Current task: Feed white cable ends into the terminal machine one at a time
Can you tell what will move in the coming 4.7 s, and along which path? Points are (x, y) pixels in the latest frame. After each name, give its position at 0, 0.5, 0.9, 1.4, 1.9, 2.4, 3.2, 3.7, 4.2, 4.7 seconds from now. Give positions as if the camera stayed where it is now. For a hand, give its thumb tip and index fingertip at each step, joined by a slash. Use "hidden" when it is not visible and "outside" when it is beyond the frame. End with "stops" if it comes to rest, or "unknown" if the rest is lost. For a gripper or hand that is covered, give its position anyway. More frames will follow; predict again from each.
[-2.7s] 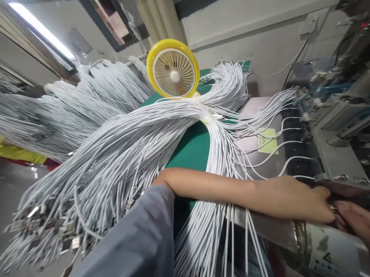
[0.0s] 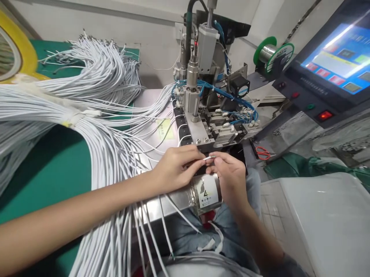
left hand: (206, 161)/(209, 165) (205, 161)/(211, 163) (207, 161)/(211, 167) (207, 161)/(210, 164) (195, 157)/(205, 161) (205, 160)/(209, 155) (208, 158)/(212, 154) (209, 159)/(211, 158) (206, 161)/(211, 162) (195, 165)/(201, 164)
right hand: (213, 159)/(208, 156) (211, 157)/(207, 160) (211, 157)/(207, 159) (211, 157)/(206, 161) (212, 161)/(209, 165) (213, 158)/(208, 157) (220, 153)/(214, 152) (212, 157)/(210, 159) (218, 155)/(218, 159) (211, 158)/(209, 162)

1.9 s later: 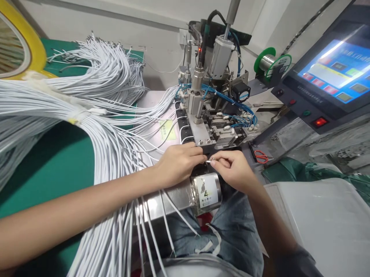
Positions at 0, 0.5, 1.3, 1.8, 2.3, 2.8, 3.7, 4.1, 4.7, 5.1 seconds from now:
left hand: (196, 158)/(205, 162) (205, 160)/(210, 156) (208, 158)/(212, 155) (209, 159)/(211, 159) (206, 162)/(210, 163) (194, 166)/(200, 165) stops
right hand: (211, 162)/(209, 166) (213, 158)/(209, 158) (220, 154)/(213, 153) (212, 158)/(210, 160) (218, 157)/(217, 161) (210, 159)/(209, 163) (210, 160)/(210, 165) (210, 164)/(209, 164) (209, 160)/(209, 165) (209, 159)/(209, 163)

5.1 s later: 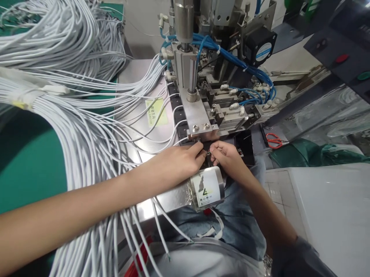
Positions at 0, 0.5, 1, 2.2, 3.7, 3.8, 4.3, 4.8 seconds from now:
white cable: (207, 153) (199, 155) (196, 156) (177, 124) stops
white cable: hidden hidden hidden (207, 208) (212, 184) (214, 183) (214, 176) (213, 177)
left hand: (188, 160)/(201, 156) (179, 165)/(183, 167) (179, 165)/(182, 168) (213, 199)/(227, 193) (212, 182)/(215, 185) (213, 181)/(216, 187) (208, 175)/(219, 178) (213, 177)/(219, 181)
right hand: (209, 149)/(209, 153) (209, 148)/(213, 158) (212, 157)/(200, 157) (207, 203)/(205, 204) (217, 170)/(210, 174) (217, 171)/(209, 173) (219, 167)/(217, 176) (219, 166)/(212, 171)

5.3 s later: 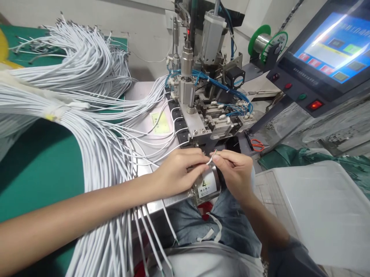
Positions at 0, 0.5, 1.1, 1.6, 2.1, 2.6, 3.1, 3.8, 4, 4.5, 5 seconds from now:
white cable: (210, 161) (209, 159) (203, 151) (203, 153) (203, 153) (196, 156) (183, 144) stops
white cable: hidden hidden hidden hidden hidden hidden (195, 198) (210, 162) (210, 159) (208, 156) (206, 155)
left hand: (208, 164)/(211, 168) (205, 163)/(209, 165) (189, 158)/(194, 158) (189, 159)/(199, 156) (190, 159)/(198, 156) (180, 161)/(180, 165) (209, 170)/(204, 161) (207, 164)/(209, 168) (206, 163)/(211, 165) (203, 159)/(205, 162) (201, 159)/(204, 161)
right hand: (213, 155)/(208, 162) (213, 156)/(215, 167) (207, 150)/(206, 154) (205, 152)/(206, 156) (203, 150)/(206, 154) (218, 154)/(219, 162) (196, 202)/(193, 200) (211, 161)/(210, 160) (213, 158)/(209, 158) (210, 155)/(204, 158) (210, 152)/(205, 157)

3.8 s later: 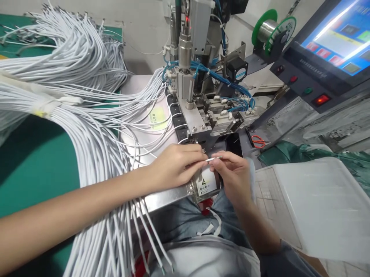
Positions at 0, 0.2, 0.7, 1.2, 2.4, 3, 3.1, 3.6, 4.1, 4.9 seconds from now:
white cable: (209, 160) (210, 157) (207, 154) (205, 152) (203, 151) (199, 153) (197, 154) (166, 159) stops
bunch of white cables: (143, 97) (143, 97) (143, 97) (143, 97) (143, 97) (143, 97) (143, 97) (143, 97) (137, 97) (122, 74)
left hand: (207, 163)/(209, 167) (206, 162)/(210, 164) (203, 158)/(204, 160) (201, 158)/(203, 159) (187, 156)/(199, 151) (183, 160)/(189, 159) (180, 162)/(181, 165) (174, 151)/(177, 150) (142, 107)/(129, 99) (141, 75)/(137, 66)
right hand: (210, 160)/(209, 158) (212, 157)/(209, 156) (210, 154)/(204, 157) (210, 150)/(205, 155) (204, 148)/(206, 154) (202, 147)/(207, 154) (204, 146)/(209, 154) (216, 158)/(209, 157) (220, 164)/(214, 162) (213, 194)/(211, 200)

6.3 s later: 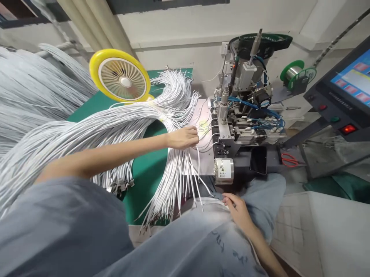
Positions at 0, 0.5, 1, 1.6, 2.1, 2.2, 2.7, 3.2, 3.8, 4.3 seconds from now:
white cable: (198, 152) (215, 156) (226, 148) (226, 147) (226, 147) (226, 147) (226, 146) (225, 149) stops
left hand: (198, 145)/(194, 147) (226, 145)/(213, 147) (225, 149)/(220, 149) (225, 147)/(227, 150) (225, 148)/(225, 151) (225, 149)/(226, 151) (223, 145)/(225, 149) (217, 150)/(218, 153) (216, 151)/(226, 150) (216, 151)/(225, 149)
right hand: (226, 196)/(220, 196) (228, 158)/(222, 156) (230, 152)/(229, 148) (229, 146)/(226, 144) (227, 146)/(225, 147) (227, 146)/(225, 147) (228, 145)/(226, 148) (229, 149)/(228, 150) stops

